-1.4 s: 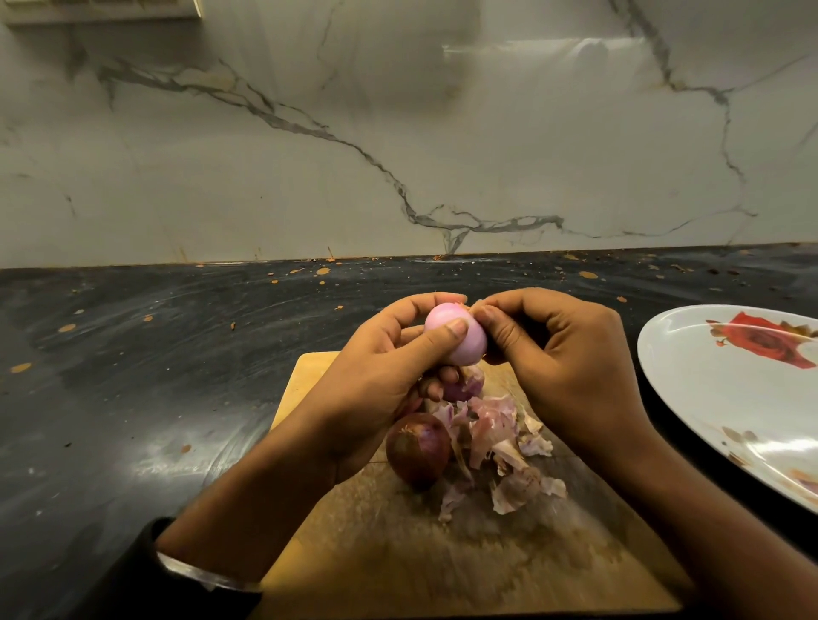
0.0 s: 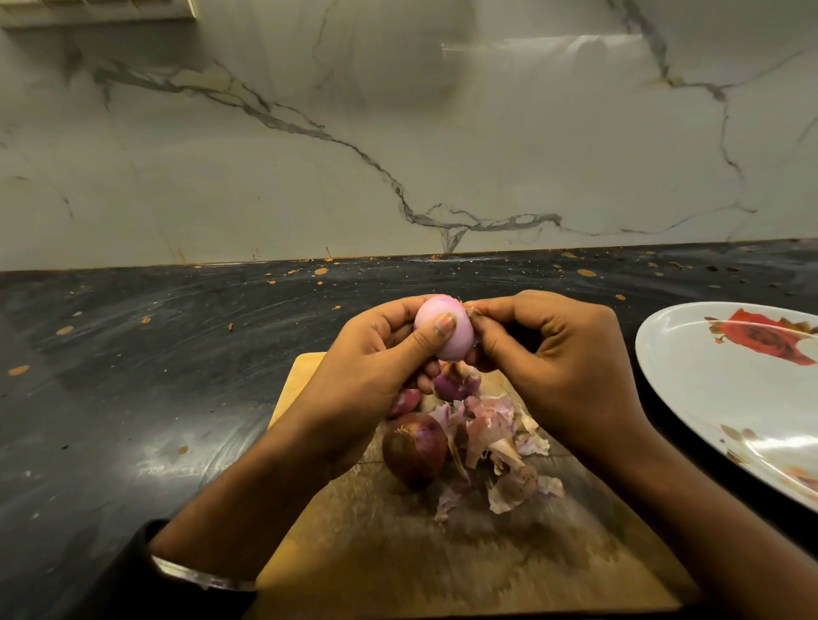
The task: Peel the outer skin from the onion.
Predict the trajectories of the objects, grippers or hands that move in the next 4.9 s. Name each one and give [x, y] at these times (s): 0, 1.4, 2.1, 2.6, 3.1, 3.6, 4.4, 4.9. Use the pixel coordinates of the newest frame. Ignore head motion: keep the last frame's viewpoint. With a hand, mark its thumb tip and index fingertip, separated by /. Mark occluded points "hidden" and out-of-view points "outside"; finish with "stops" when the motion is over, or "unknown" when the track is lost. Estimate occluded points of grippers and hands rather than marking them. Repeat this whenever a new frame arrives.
left hand: [449, 326]/[462, 311] [473, 365]/[465, 303] [472, 371]/[470, 304] [465, 363]/[462, 295] [464, 377]/[464, 303] [472, 380]/[466, 310] [469, 384]/[467, 308] [466, 365]/[457, 297]
right hand: [478, 321]/[466, 302] [481, 323]/[469, 318] [497, 319]/[490, 322] [471, 360]/[459, 344] [483, 337]/[473, 318] [479, 335]/[473, 331] [488, 350]/[489, 348] [486, 307]/[475, 299]

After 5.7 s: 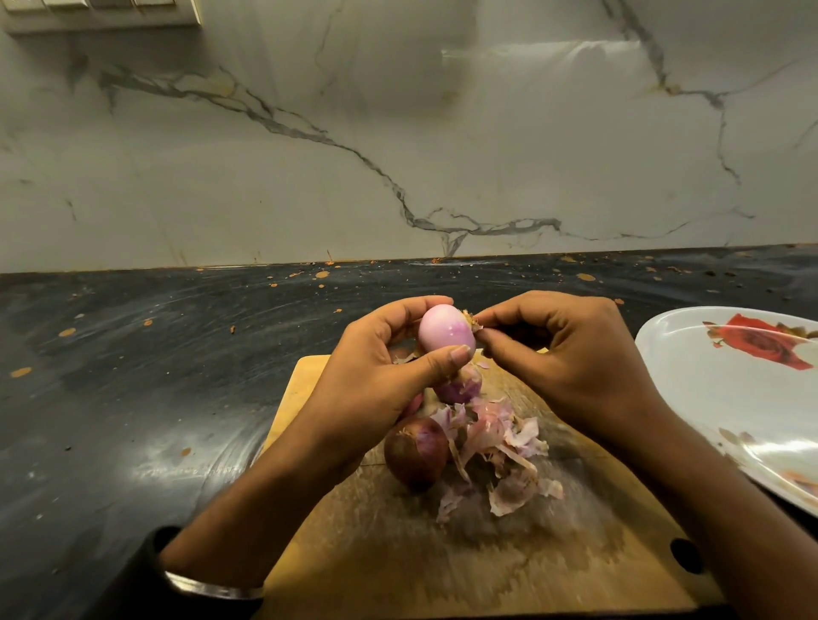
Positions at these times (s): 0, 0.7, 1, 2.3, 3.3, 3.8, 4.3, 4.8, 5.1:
peeled pink onion: [446, 332] [452, 336] [429, 328] [420, 314] [448, 328] [453, 332] [440, 318] [446, 323] [453, 327]
left hand: [467, 365]/[458, 305] [442, 319]/[457, 321] [410, 289]/[454, 332] [385, 283]/[432, 292] [451, 336]/[447, 296] [457, 340]/[455, 299] [438, 322]/[441, 284] [449, 340]/[446, 290] [461, 350]/[453, 295]
right hand: [483, 334]/[472, 317] [486, 330]/[480, 331] [489, 330]/[487, 346] [455, 341]/[457, 320] [477, 331]/[468, 317] [486, 326]/[479, 319] [481, 327]/[466, 304] [486, 326]/[471, 313] [484, 329]/[469, 323]

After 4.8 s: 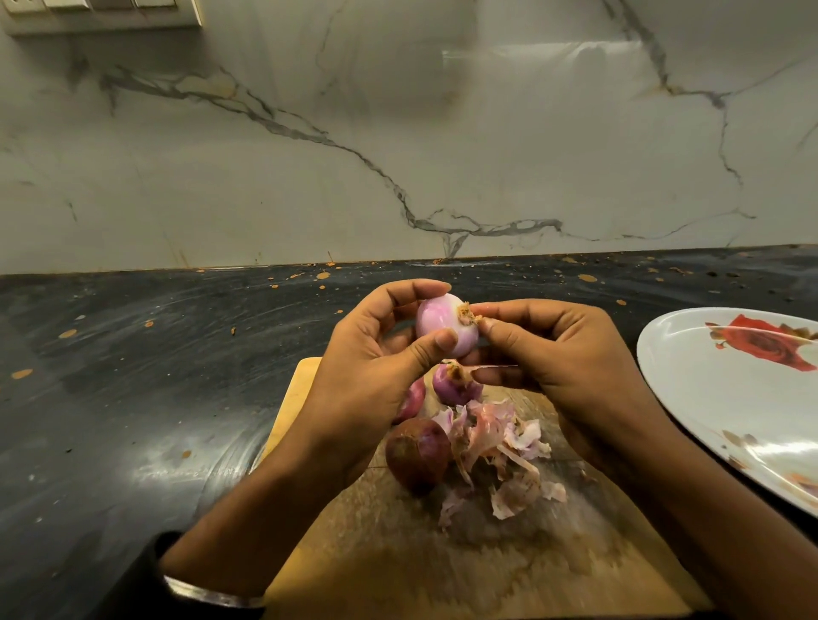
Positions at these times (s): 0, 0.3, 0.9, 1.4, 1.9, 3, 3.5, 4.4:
peeled pink onion: [447, 325] [455, 329] [447, 328] [451, 338] [443, 327] [447, 326] [451, 330] [449, 342]
left hand: [451, 343]/[448, 292] [463, 352]/[455, 297] [457, 350]/[449, 293] [468, 374]/[461, 305] [455, 351]/[444, 299] [453, 345]/[447, 304] [445, 332]/[457, 302] [451, 335]/[450, 312]
right hand: [488, 327]/[473, 315] [486, 331]/[471, 325] [486, 324]/[470, 313] [479, 337]/[472, 324] [486, 325]/[469, 306] [481, 337]/[465, 314] [484, 329]/[469, 298] [487, 329]/[467, 303]

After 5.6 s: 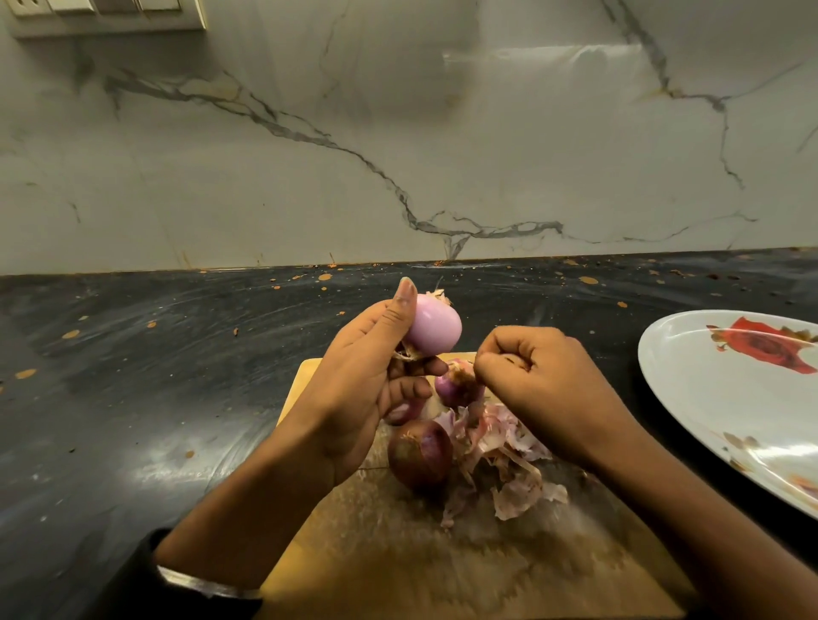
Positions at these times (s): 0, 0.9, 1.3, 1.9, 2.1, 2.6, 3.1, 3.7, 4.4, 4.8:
peeled pink onion: [432, 325] [437, 330] [438, 341] [445, 343] [437, 343] [439, 345] [430, 349] [406, 332] [431, 351] [443, 361]
left hand: [410, 287]/[447, 311] [425, 302]/[444, 309] [423, 295]/[464, 333] [440, 316]/[469, 316] [426, 306]/[468, 316] [423, 306]/[471, 318] [414, 304]/[459, 317] [384, 280]/[426, 304] [424, 294]/[472, 346] [462, 311]/[469, 348]
right hand: [471, 356]/[472, 392] [480, 332]/[466, 316] [486, 333]/[471, 325] [475, 333]/[488, 370] [479, 340]/[486, 366] [495, 352]/[516, 366] [493, 351]/[513, 366] [491, 341]/[520, 395] [477, 334]/[462, 317] [478, 347]/[492, 370]

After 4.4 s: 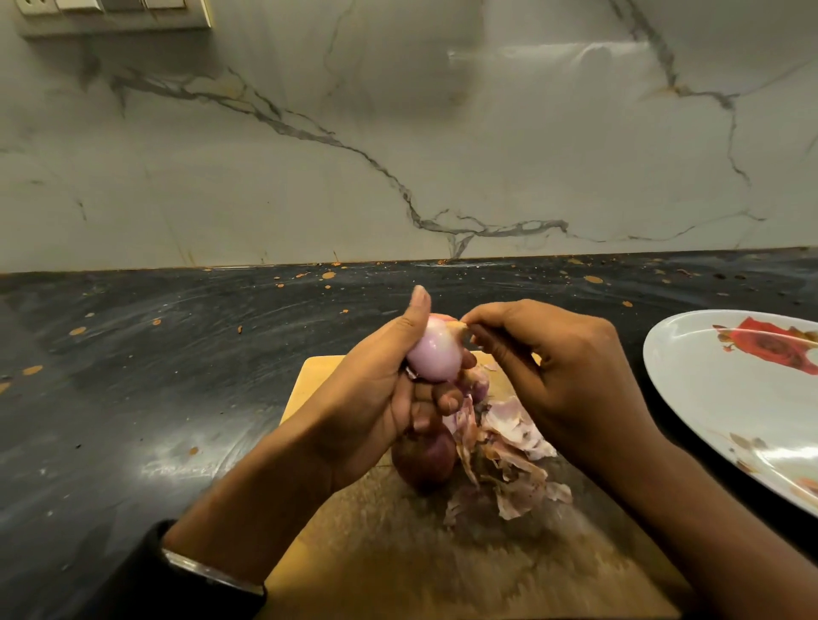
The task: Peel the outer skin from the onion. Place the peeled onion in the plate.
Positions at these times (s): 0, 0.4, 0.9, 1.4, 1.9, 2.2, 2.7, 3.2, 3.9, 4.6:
peeled pink onion: [435, 349] [446, 360] [446, 359] [450, 352] [442, 351] [429, 336] [417, 332] [447, 361] [459, 334] [490, 338]
left hand: [428, 292]/[475, 344] [466, 309]/[473, 346] [453, 322]/[471, 335] [499, 370]/[479, 326] [453, 316]/[470, 327] [422, 292]/[462, 323] [398, 281]/[462, 323] [436, 306]/[478, 336] [442, 328]/[459, 315] [478, 344]/[483, 315]
right hand: [481, 332]/[466, 315] [481, 346]/[496, 368] [478, 340]/[488, 375] [486, 340]/[492, 363] [483, 337]/[504, 360] [507, 310]/[532, 359] [457, 357]/[463, 332] [483, 318]/[479, 331] [468, 343]/[465, 301] [494, 343]/[481, 298]

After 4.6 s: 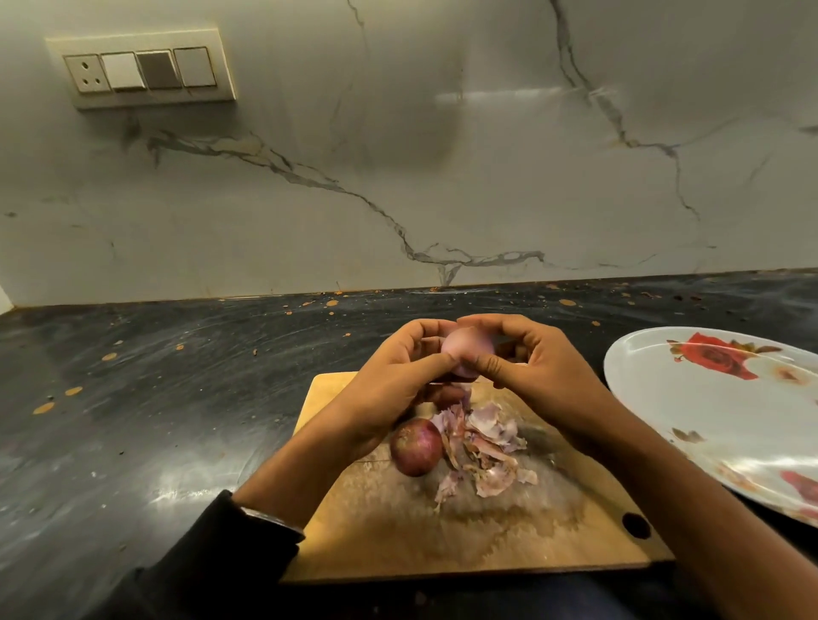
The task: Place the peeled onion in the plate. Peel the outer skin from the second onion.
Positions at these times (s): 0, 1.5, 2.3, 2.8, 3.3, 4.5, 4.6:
peeled pink onion: [468, 350] [709, 365] [732, 367] [715, 377] hidden [692, 393] [692, 393]
left hand: [458, 355]/[463, 333] [679, 372]/[675, 348] [674, 366]/[667, 334] [673, 378]/[668, 349] [597, 374]/[591, 343] [422, 361]/[432, 356] [423, 365]/[432, 361]
right hand: [469, 353]/[460, 319] [674, 379]/[674, 350] [681, 376]/[691, 329] [682, 385]/[683, 346] [595, 362]/[589, 326] [406, 468]/[414, 412] [399, 483]/[401, 416]

